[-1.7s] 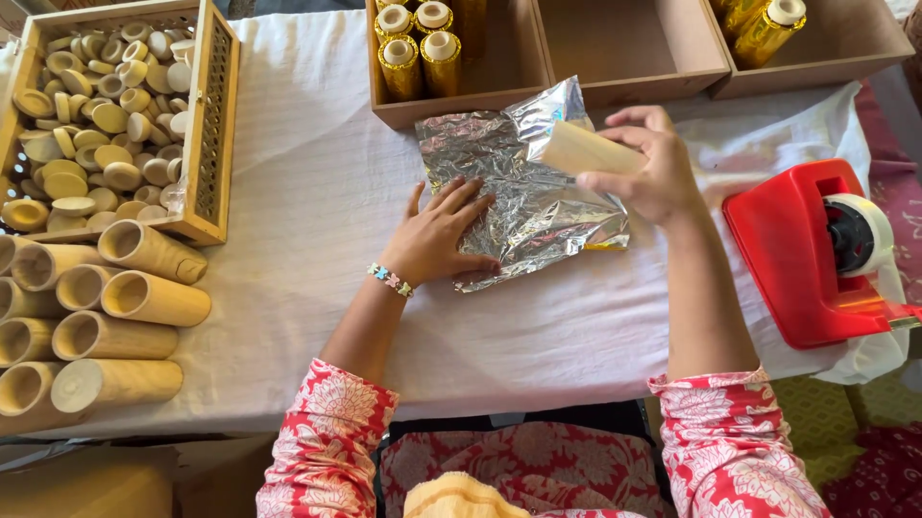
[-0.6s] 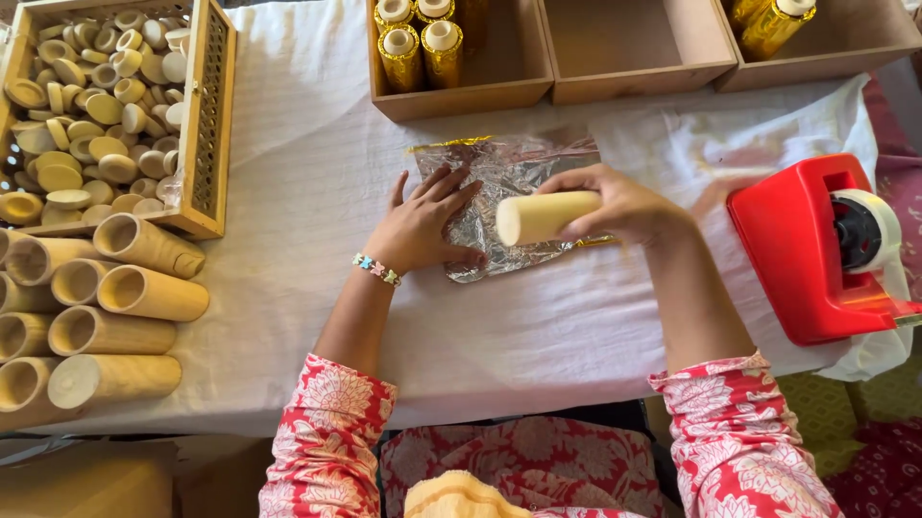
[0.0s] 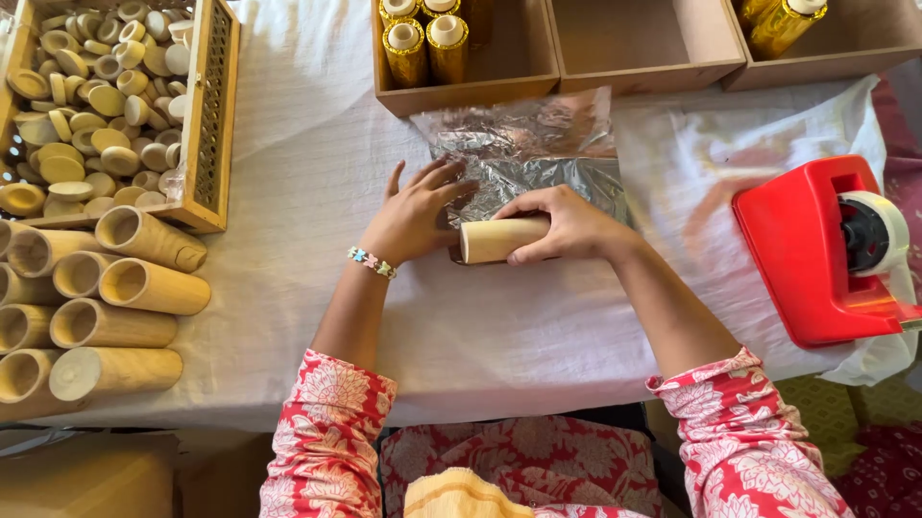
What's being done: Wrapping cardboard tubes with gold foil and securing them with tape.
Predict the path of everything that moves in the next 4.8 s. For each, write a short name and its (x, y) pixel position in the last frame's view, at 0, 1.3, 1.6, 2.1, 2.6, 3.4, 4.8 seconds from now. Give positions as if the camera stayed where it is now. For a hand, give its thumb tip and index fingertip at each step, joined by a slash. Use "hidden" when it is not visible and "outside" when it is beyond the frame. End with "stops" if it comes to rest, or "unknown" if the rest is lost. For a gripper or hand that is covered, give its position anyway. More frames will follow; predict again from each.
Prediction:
pale cylindrical tube: (507, 239) (491, 239) (490, 241) (493, 234) (492, 227) (493, 216) (489, 207)
gold and silver foil sheet: (527, 170) (533, 172) (536, 169) (534, 188) (531, 177) (535, 192) (518, 179)
left hand: (464, 240)/(474, 186) (475, 235)/(477, 217) (483, 230)/(473, 219) (491, 265)/(481, 204) (477, 248)/(482, 209) (473, 244)/(480, 199) (470, 236)/(471, 197)
right hand: (516, 264)/(498, 223) (514, 286)/(492, 211) (508, 277)/(493, 221) (502, 264)/(493, 222) (516, 267)/(498, 209) (555, 241)/(549, 197) (525, 217)/(540, 210)

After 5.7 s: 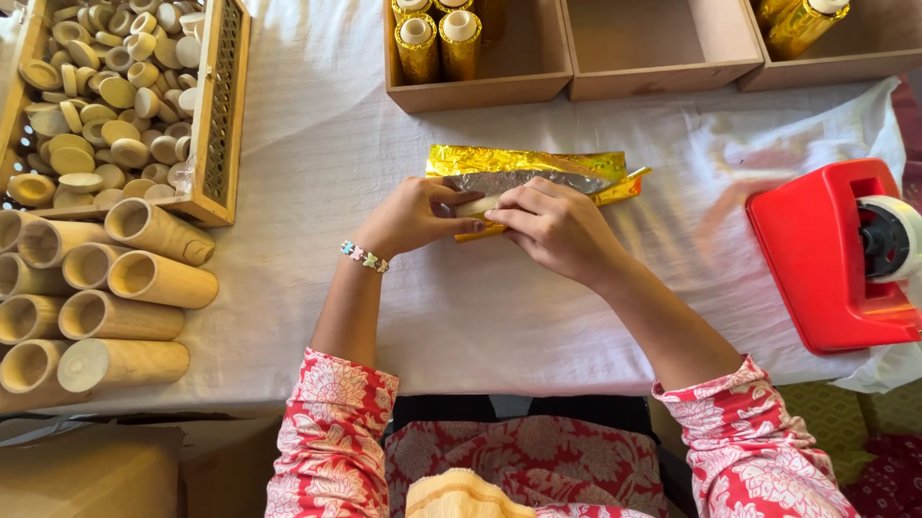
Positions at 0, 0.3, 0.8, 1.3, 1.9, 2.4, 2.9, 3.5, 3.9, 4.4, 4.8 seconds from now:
pale cylindrical tube: (490, 207) (490, 214) (495, 224) (499, 223) (503, 231) (506, 238) (505, 234) (504, 222) (504, 206) (503, 222) (503, 210)
gold and silver foil sheet: (536, 180) (532, 184) (535, 190) (541, 190) (550, 194) (552, 205) (552, 201) (554, 201) (555, 192) (555, 211) (556, 206)
left hand: (478, 231)/(475, 203) (471, 230)/(467, 208) (460, 189)/(451, 187) (479, 244)/(481, 209) (477, 260)/(484, 214) (480, 264)/(469, 228) (479, 259)/(477, 216) (476, 227)/(471, 205) (474, 194)/(458, 188) (481, 246)/(473, 209) (480, 225)/(485, 196)
right hand: (507, 236)/(490, 214) (510, 245)/(491, 217) (518, 235)/(491, 210) (521, 241)/(495, 205) (521, 252)/(505, 212) (527, 250)/(520, 217) (525, 244)/(517, 212) (520, 233)/(527, 210) (532, 232)/(518, 182) (536, 242)/(525, 197) (534, 226)/(534, 191)

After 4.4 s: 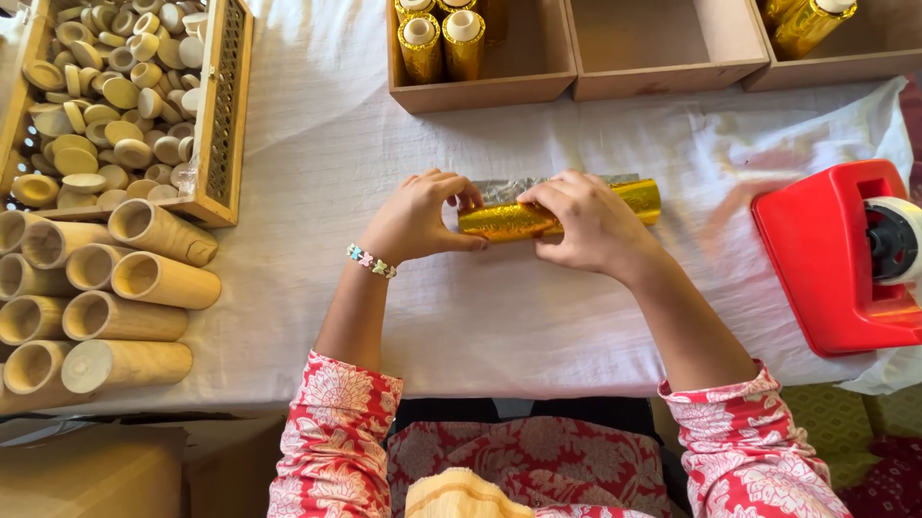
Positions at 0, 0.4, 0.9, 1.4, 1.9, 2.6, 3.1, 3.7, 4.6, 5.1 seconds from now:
pale cylindrical tube: (504, 222) (504, 210) (503, 196) (505, 215) (502, 209) (502, 188) (499, 198) (503, 199) (509, 197) (514, 203)
gold and silver foil sheet: (556, 210) (557, 205) (555, 191) (555, 209) (555, 206) (554, 186) (548, 187) (553, 182) (559, 182) (563, 189)
left hand: (482, 246)/(474, 209) (481, 225)/(485, 196) (479, 219)/(486, 186) (479, 244)/(487, 202) (479, 225)/(487, 186) (483, 212)/(484, 182) (476, 223)/(480, 188) (503, 228)/(500, 167) (507, 221)/(511, 184) (510, 224)/(510, 189)
right hand: (537, 242)/(525, 197) (535, 226)/(535, 191) (533, 199)/(538, 185) (547, 228)/(540, 196) (539, 215)/(533, 188) (536, 221)/(529, 176) (541, 213)/(531, 181) (536, 212)/(527, 178) (546, 214)/(532, 175) (828, 201)/(833, 189)

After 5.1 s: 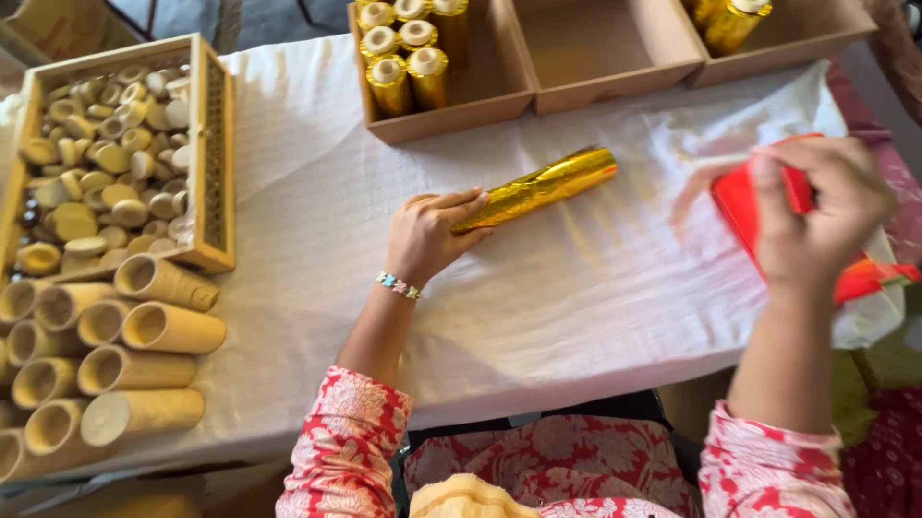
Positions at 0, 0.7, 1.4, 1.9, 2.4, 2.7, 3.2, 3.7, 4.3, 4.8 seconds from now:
piece of clear tape: hidden (900, 254) (873, 260) (890, 250) (904, 271) (899, 286) (888, 299) (715, 337) (501, 140) (502, 179)
right hand: (763, 171)/(766, 160) outside/(914, 245) (889, 273)/(882, 265) (915, 263)/(906, 257) outside outside (907, 297)/outside (730, 349)/(728, 336) (507, 135)/(504, 130) (506, 176)/(506, 169)

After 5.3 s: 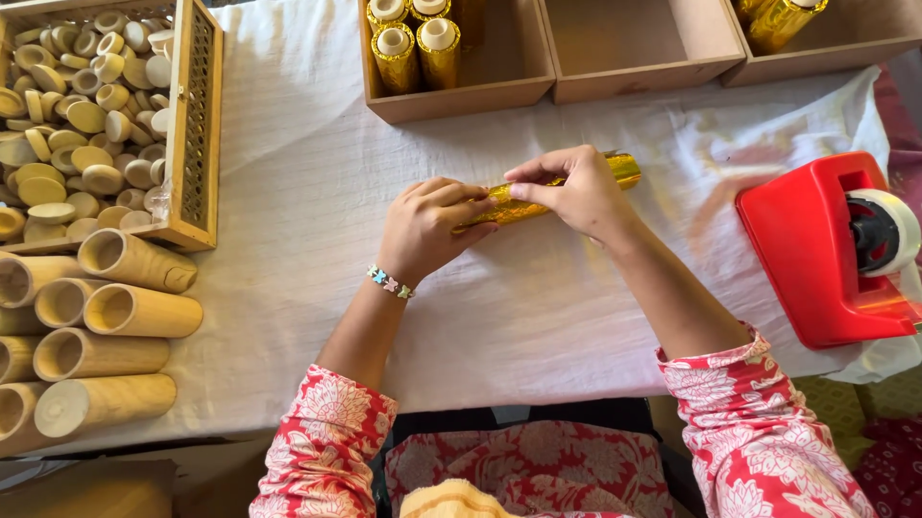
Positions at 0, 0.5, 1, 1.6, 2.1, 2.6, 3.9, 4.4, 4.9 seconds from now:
pale cylindrical tube: (501, 204) (501, 205) (499, 204) (500, 202) (499, 205) (500, 206) (506, 216) (503, 217) (509, 224)
gold and silver foil sheet: (547, 191) (551, 191) (548, 190) (547, 189) (546, 192) (549, 192) (524, 176) (496, 172) (514, 186)
left hand: (493, 224)/(490, 206) (496, 225)/(491, 208) (495, 224)/(490, 207) (493, 221)/(491, 207) (497, 225)/(491, 205) (508, 232)/(496, 182) (507, 250)/(498, 190) (506, 257)/(496, 222) (487, 218)/(477, 162)
right hand: (513, 189)/(509, 179) (509, 197)/(508, 187) (510, 194)/(504, 186) (504, 194)/(519, 175) (509, 193)/(509, 189) (521, 169)/(524, 167) (631, 88)/(623, 112) (571, 136)/(562, 141) (543, 209)/(537, 178)

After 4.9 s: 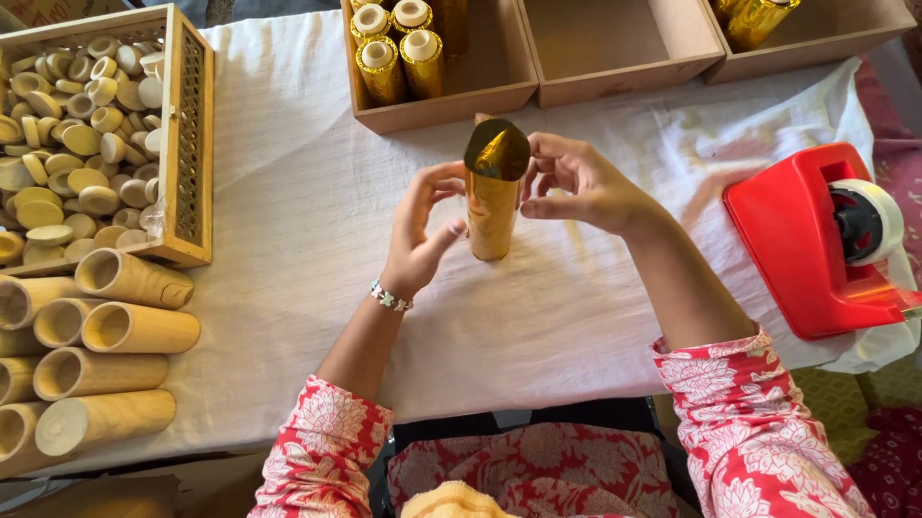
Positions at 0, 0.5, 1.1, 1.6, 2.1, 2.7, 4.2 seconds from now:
gold and silver foil sheet: (494, 190) (479, 193) (480, 194) (483, 203) (487, 202) (495, 227) (489, 220)
left hand: (470, 222)/(459, 168) (483, 219)/(476, 205) (488, 215)/(477, 204) (490, 217)/(481, 195) (489, 219)/(481, 206) (478, 222)/(480, 209) (479, 220)/(470, 179)
right hand: (523, 211)/(517, 181) (502, 207)/(508, 201) (506, 214)/(501, 209) (499, 214)/(511, 195) (500, 207)/(498, 195) (514, 217)/(500, 208) (502, 215)/(502, 189)

